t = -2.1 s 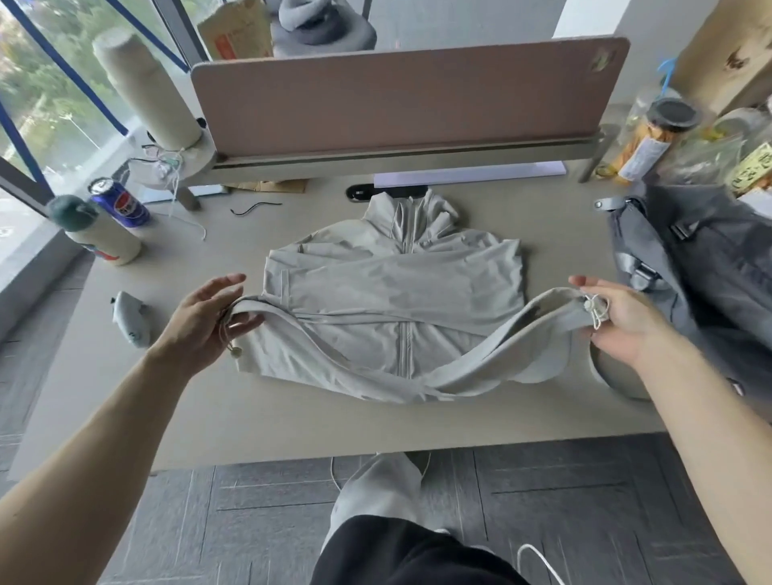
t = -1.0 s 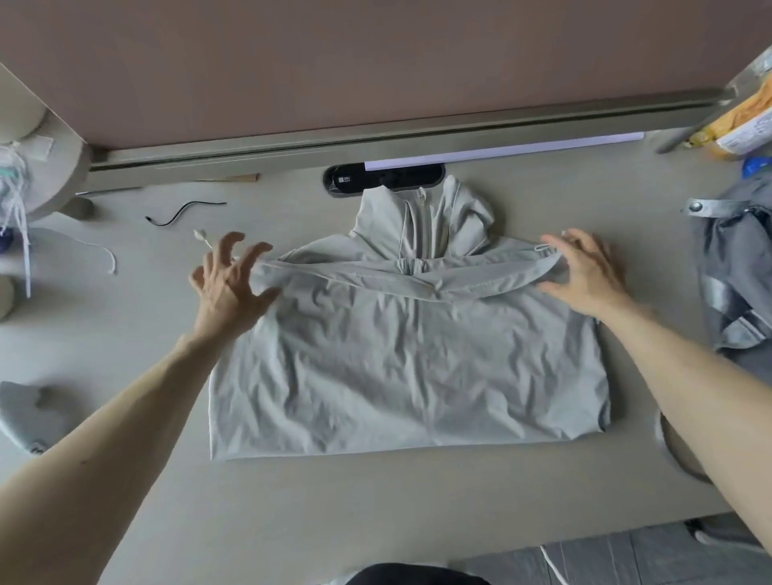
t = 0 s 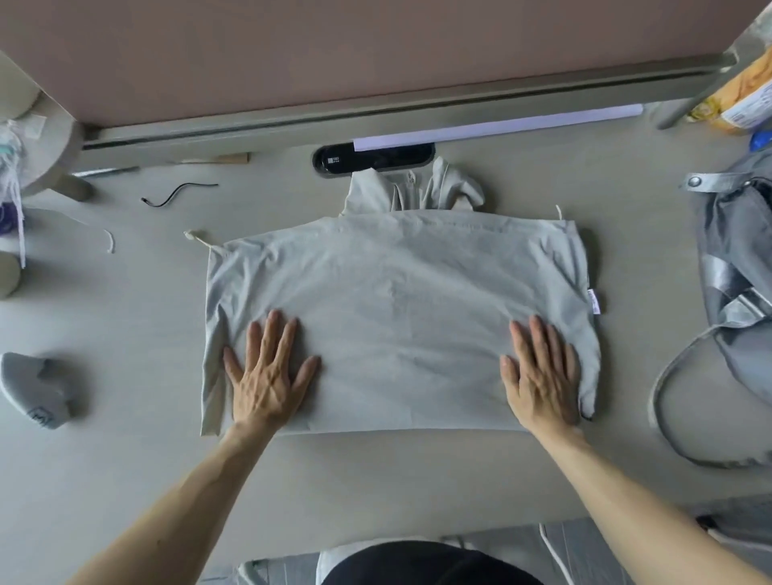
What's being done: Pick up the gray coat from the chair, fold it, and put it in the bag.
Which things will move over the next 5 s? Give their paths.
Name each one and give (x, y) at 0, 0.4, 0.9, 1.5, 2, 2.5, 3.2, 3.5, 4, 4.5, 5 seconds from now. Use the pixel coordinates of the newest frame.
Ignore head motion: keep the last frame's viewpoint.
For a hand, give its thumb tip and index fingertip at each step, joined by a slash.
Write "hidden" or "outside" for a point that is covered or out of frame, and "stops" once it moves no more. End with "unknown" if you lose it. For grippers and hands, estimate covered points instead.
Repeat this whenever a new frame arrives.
light gray jacket: (401, 316) (424, 361) (429, 365) (431, 366) (548, 382) (575, 358) (590, 349) (598, 356) (527, 342) (490, 339) (507, 347)
left hand: (313, 358)/(290, 319) (320, 421)/(279, 380) (269, 403)/(222, 391) (284, 442)/(271, 351) (515, 402)/(509, 273) (643, 388)/(649, 311) (692, 400)/(702, 314) (638, 362)/(606, 319) (452, 362)/(443, 369) (443, 427)/(397, 386) (440, 402)/(394, 368)
right hand: (508, 356)/(520, 327) (557, 404)/(564, 369) (500, 386)/(509, 343) (410, 391)/(419, 320) (547, 342)/(499, 331) (678, 320)/(623, 323) (683, 347)/(680, 351) (674, 352)/(662, 351) (598, 351)/(596, 334) (543, 394)/(512, 365) (599, 422)/(604, 427)

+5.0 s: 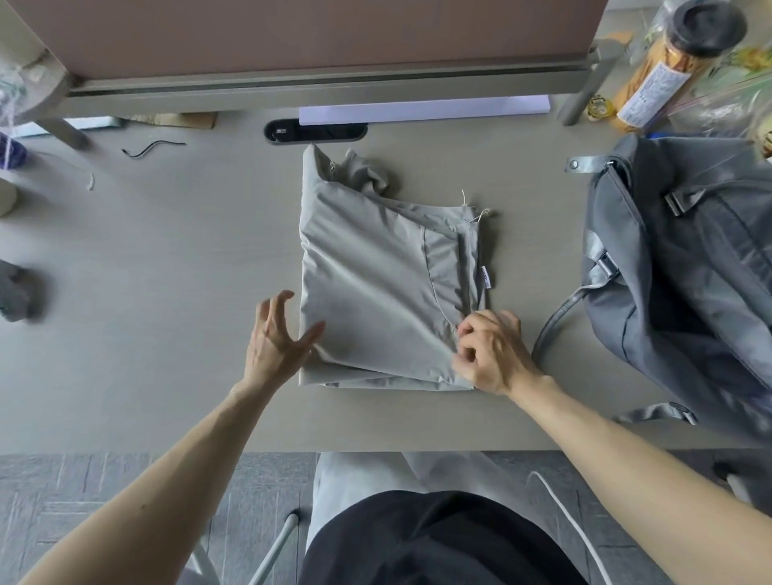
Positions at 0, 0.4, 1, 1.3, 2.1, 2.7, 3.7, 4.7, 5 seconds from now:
light gray jacket: (388, 283) (394, 286) (407, 287) (406, 288) (409, 288) (406, 286) (389, 292) (379, 291) (379, 292)
left hand: (326, 327)/(293, 296) (350, 266)/(335, 230) (375, 299)/(356, 244) (361, 364)/(348, 301) (331, 356)/(356, 318) (332, 349)/(361, 325) (314, 269)/(310, 306) (353, 291)/(323, 250) (329, 280)/(290, 264)
right hand: (460, 355)/(467, 364) (439, 353)/(440, 317) (435, 378)/(454, 319) (435, 378)/(453, 316) (516, 368)/(460, 327) (518, 336)/(461, 338) (456, 271)/(466, 294) (424, 294)/(432, 268) (452, 294)/(490, 282)

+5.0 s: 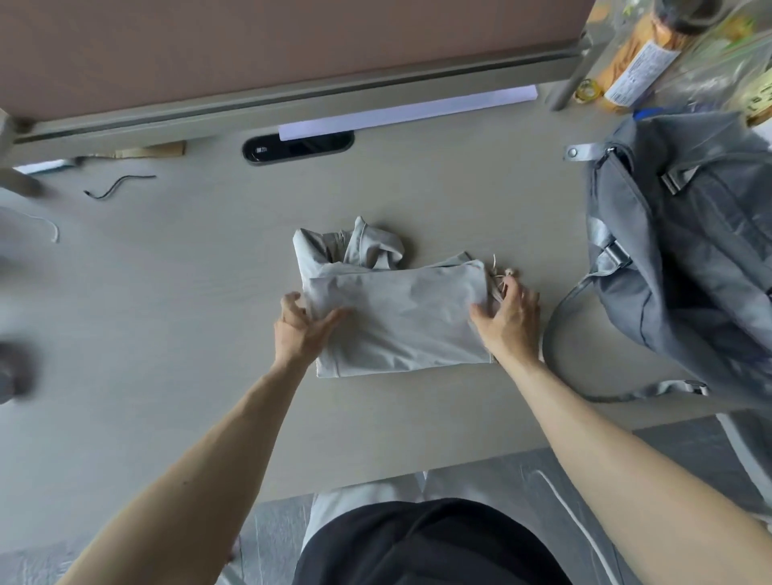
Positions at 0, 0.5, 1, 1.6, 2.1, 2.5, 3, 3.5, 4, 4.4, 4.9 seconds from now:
light gray jacket: (398, 311) (394, 331) (545, 353) outside outside outside outside outside outside outside outside
dark gray duffel bag: (685, 253) (685, 253) (685, 253) (685, 253) (685, 253) (685, 253) (685, 253) (739, 259) outside outside outside
left hand: (346, 308)/(298, 295) (354, 327)/(349, 301) (434, 262)/(438, 235) (771, 315)/(757, 273) (737, 216)/(749, 194) (604, 236)/(626, 215) (608, 230)/(662, 251) (671, 233)/(700, 247) (742, 202)/(735, 191) (747, 201)/(719, 175) (655, 298)/(654, 257)
right hand: (473, 303)/(506, 284) (454, 330)/(471, 330) (580, 304)/(587, 307) outside outside outside (764, 330)/(744, 303) outside outside outside outside

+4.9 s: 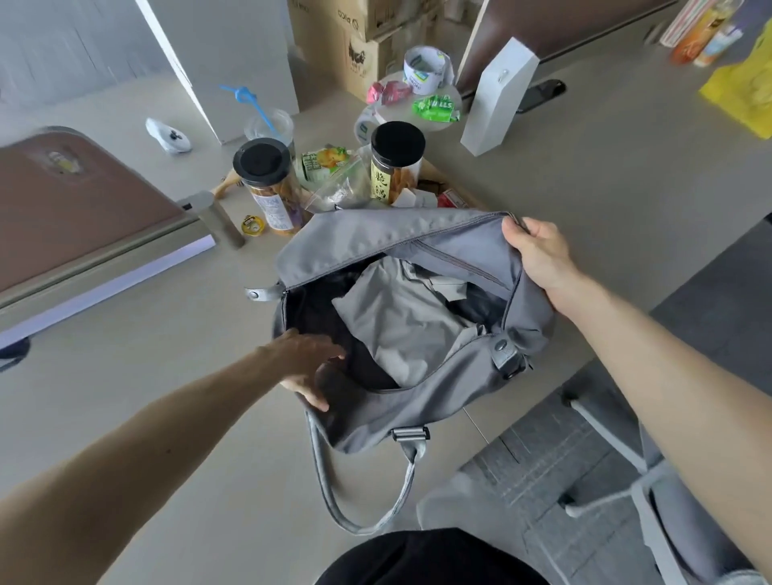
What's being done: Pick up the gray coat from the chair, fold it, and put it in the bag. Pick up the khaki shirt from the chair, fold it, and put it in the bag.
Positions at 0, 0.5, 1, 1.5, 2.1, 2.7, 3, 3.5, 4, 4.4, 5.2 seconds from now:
light gray jacket: (404, 320) (404, 320) (404, 320) (336, 351) (378, 341) (374, 402) (374, 402) hidden hidden hidden hidden
dark gray duffel bag: (404, 326) (383, 345) (358, 361) (345, 355) (374, 347) (362, 356) (358, 362) (351, 347) stops
left hand: (329, 409)/(341, 357) (249, 385)/(253, 383) (275, 408)/(273, 387) (377, 343)/(385, 341) (406, 361)/(420, 325) (309, 391)/(306, 353) (333, 345)/(331, 350) (634, 388)/(625, 397) outside outside outside
right hand: (500, 220)/(517, 243) (494, 243)/(510, 266) (478, 286)/(500, 307) (472, 270)/(496, 292) (485, 265)/(512, 289) (441, 332)/(437, 322) (430, 387)/(433, 365) (755, 478)/(727, 481) outside outside outside

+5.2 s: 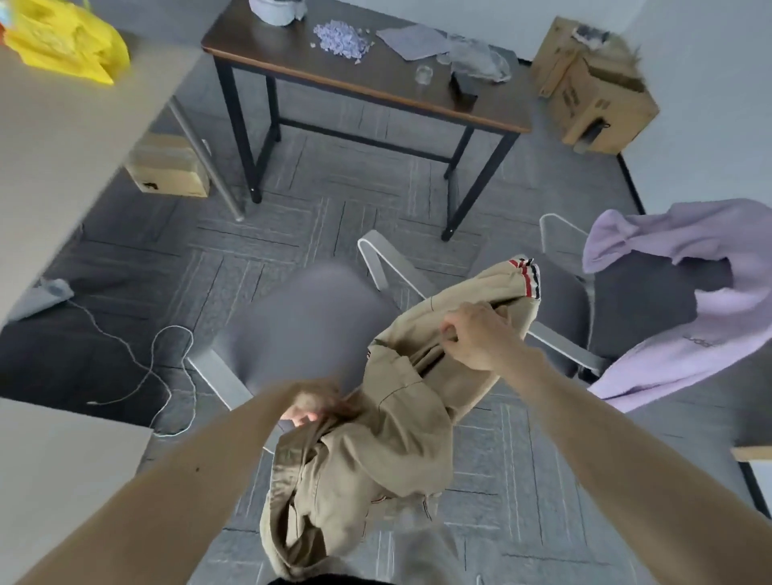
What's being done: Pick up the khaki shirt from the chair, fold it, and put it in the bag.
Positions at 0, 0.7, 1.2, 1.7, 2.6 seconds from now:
khaki shirt: (386, 416) (391, 381) outside hidden hidden
left hand: (364, 413)/(348, 420) (258, 341)/(258, 370) unknown
right hand: (442, 334)/(440, 330) (412, 271)/(412, 283) (233, 217)/(255, 260) unknown

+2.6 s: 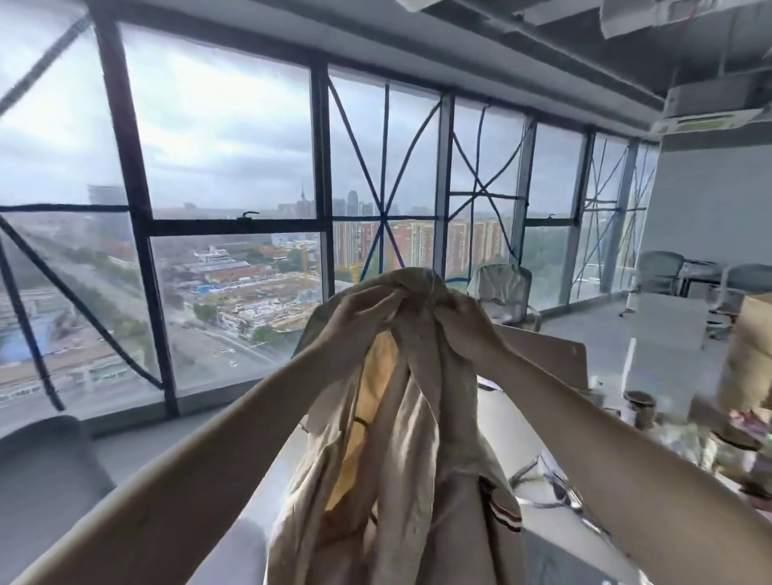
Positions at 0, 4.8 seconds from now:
khaki shirt: (398, 440) (435, 359)
left hand: (403, 298)/(412, 299) (428, 316)/(427, 322)
right hand: (434, 313)/(423, 320) (490, 337)/(491, 335)

